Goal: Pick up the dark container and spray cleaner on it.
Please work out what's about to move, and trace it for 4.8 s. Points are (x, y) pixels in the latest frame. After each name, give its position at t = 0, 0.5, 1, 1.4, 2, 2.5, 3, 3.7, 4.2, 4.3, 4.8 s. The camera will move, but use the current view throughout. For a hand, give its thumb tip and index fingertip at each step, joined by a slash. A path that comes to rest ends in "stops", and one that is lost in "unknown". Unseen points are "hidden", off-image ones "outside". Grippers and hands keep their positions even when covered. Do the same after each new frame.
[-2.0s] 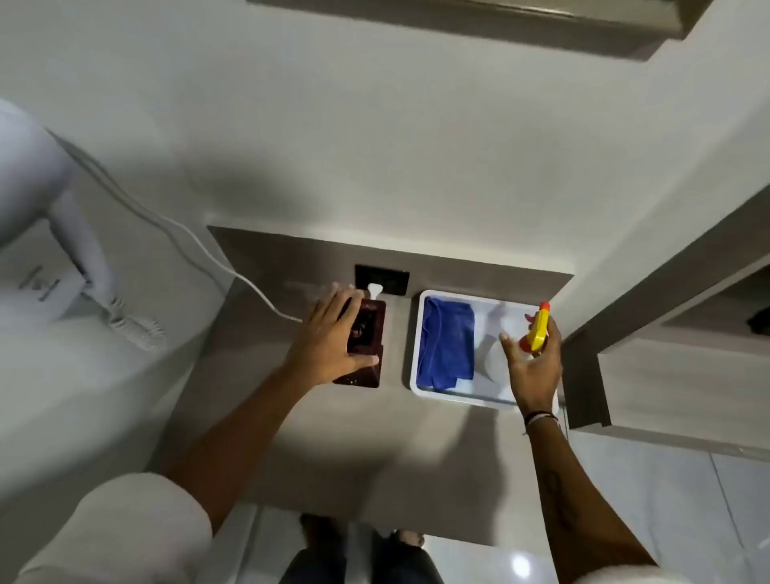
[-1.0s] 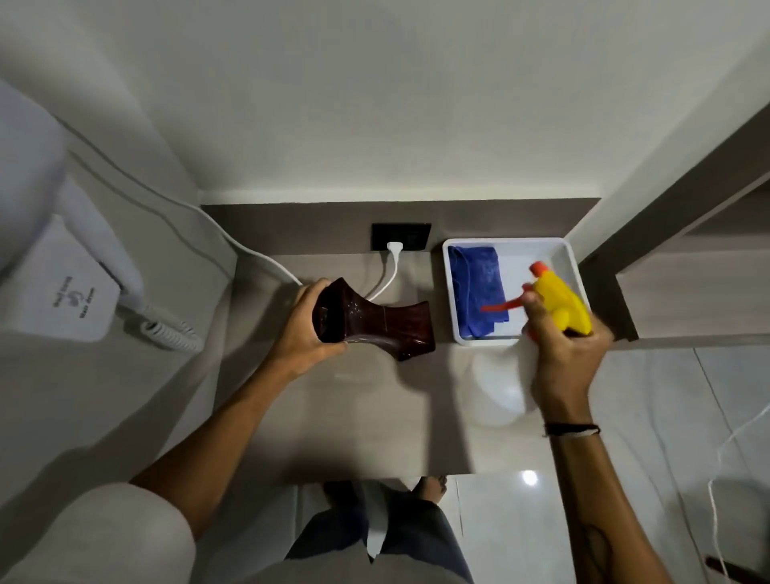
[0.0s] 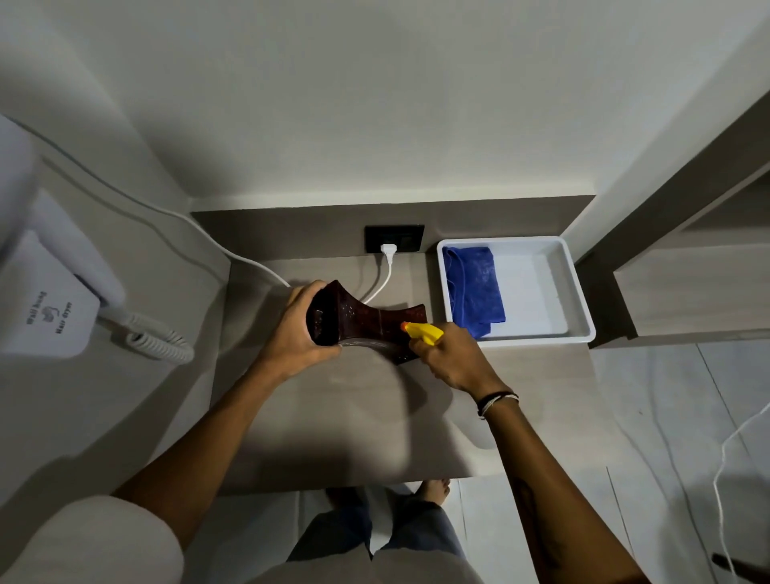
dark red hourglass-shaped container: (365, 324) (364, 335) (352, 333) (364, 336) (366, 337) (355, 325) (365, 332) (353, 350) (369, 351) (372, 351) (386, 337)
spray bottle with yellow head: (456, 390) (458, 400) (439, 395) (458, 398) (476, 400) (439, 393) (471, 398) (447, 408) (472, 410) (482, 410) (546, 293)
left hand: (341, 350)/(334, 288) (342, 311)/(330, 297) (346, 372)/(338, 303) (338, 375)/(338, 304) (345, 333)/(329, 296) (351, 365)/(331, 294) (346, 368)/(335, 309) (342, 387)/(317, 312) (346, 385)/(337, 312) (345, 382)/(338, 308) (385, 368)/(370, 293)
right hand: (413, 338)/(415, 341) (405, 341)/(405, 341) (375, 336)/(372, 338) (401, 337)/(402, 342) (419, 339)/(425, 345) (379, 339)/(375, 324) (413, 338)/(425, 344) (383, 354)/(382, 350) (410, 357)/(419, 356) (426, 356)/(430, 356) (546, 249)/(549, 242)

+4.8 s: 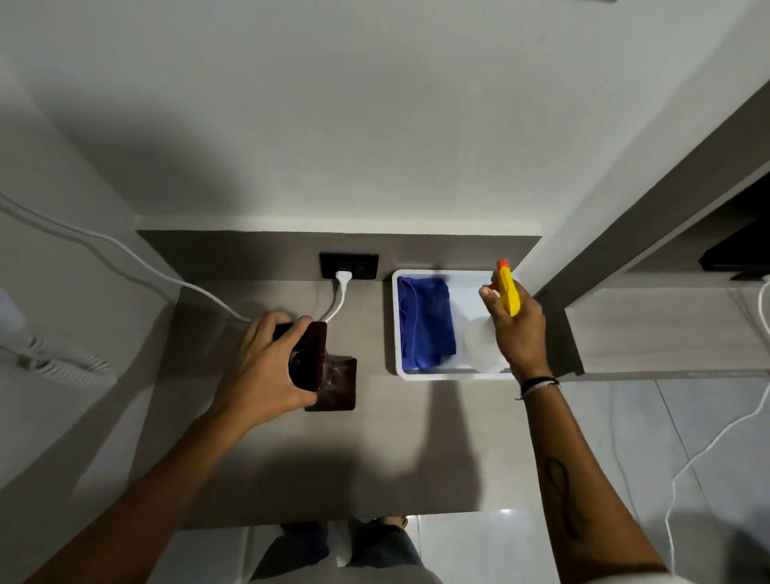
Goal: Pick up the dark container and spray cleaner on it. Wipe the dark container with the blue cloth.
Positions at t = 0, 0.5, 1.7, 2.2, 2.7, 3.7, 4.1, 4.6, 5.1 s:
dark red hourglass-shaped container: (321, 370) (337, 362) (345, 357) (340, 360) (306, 378) (325, 389) (290, 389) (303, 388) (278, 389)
blue cloth: (426, 323) (426, 323) (422, 310) (421, 305) (393, 365) (291, 392) (374, 400) (365, 390) (322, 387)
left hand: (317, 401)/(309, 323) (345, 401)/(328, 323) (361, 386)/(335, 325) (347, 394)/(331, 324) (285, 408)/(273, 336) (270, 416)/(261, 353) (271, 392)/(252, 358) (280, 443)/(255, 350) (277, 429)/(261, 362)
right hand: (485, 288)/(491, 280) (485, 296)/(509, 276) (404, 329)/(413, 294) (417, 334)/(421, 293) (402, 390)/(407, 350) (263, 416)/(266, 367) (385, 415)/(382, 376) (373, 402)/(381, 360) (316, 426)/(304, 372)

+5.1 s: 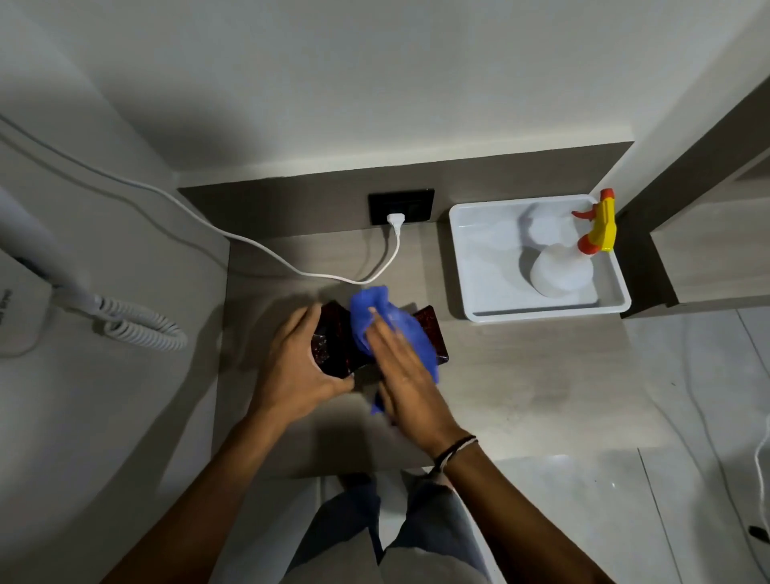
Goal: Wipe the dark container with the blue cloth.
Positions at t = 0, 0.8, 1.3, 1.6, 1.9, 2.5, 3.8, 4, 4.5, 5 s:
dark red hourglass-shaped container: (349, 341) (411, 340) (369, 334) (371, 331) (364, 327) (349, 326) (363, 335) (370, 334) (352, 320) (401, 323)
blue cloth: (395, 335) (368, 332) (438, 352) (439, 338) (454, 317) (400, 321) (435, 331) (429, 322) (384, 298) (372, 322)
left hand: (353, 381)/(326, 314) (360, 379)/(329, 312) (354, 333)/(315, 281) (365, 404)/(321, 272) (346, 366)/(327, 294) (342, 366)/(326, 289) (341, 316)/(283, 259) (356, 329)/(312, 276) (351, 354)/(329, 289) (346, 358)/(328, 291)
right hand: (392, 376)/(375, 321) (361, 383)/(356, 324) (456, 345)/(442, 318) (451, 333)/(435, 312) (469, 332)/(455, 306) (384, 370)/(380, 301) (447, 340)/(433, 305) (438, 333)/(426, 298) (395, 341)/(396, 280) (354, 374)/(356, 303)

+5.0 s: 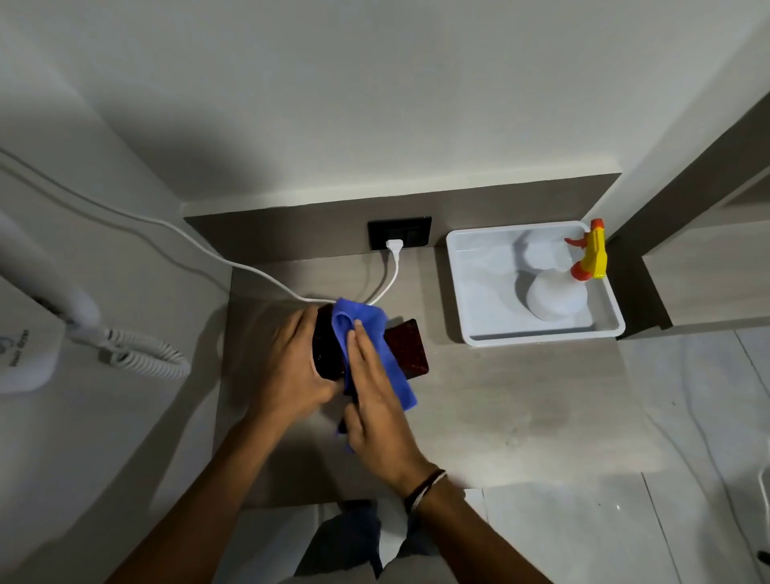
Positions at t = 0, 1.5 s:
dark red hourglass-shaped container: (399, 349) (400, 331)
blue cloth: (372, 349) (485, 269)
left hand: (346, 384)/(328, 318) (401, 369)/(385, 282)
right hand: (354, 401)/(356, 331) (496, 312)/(492, 262)

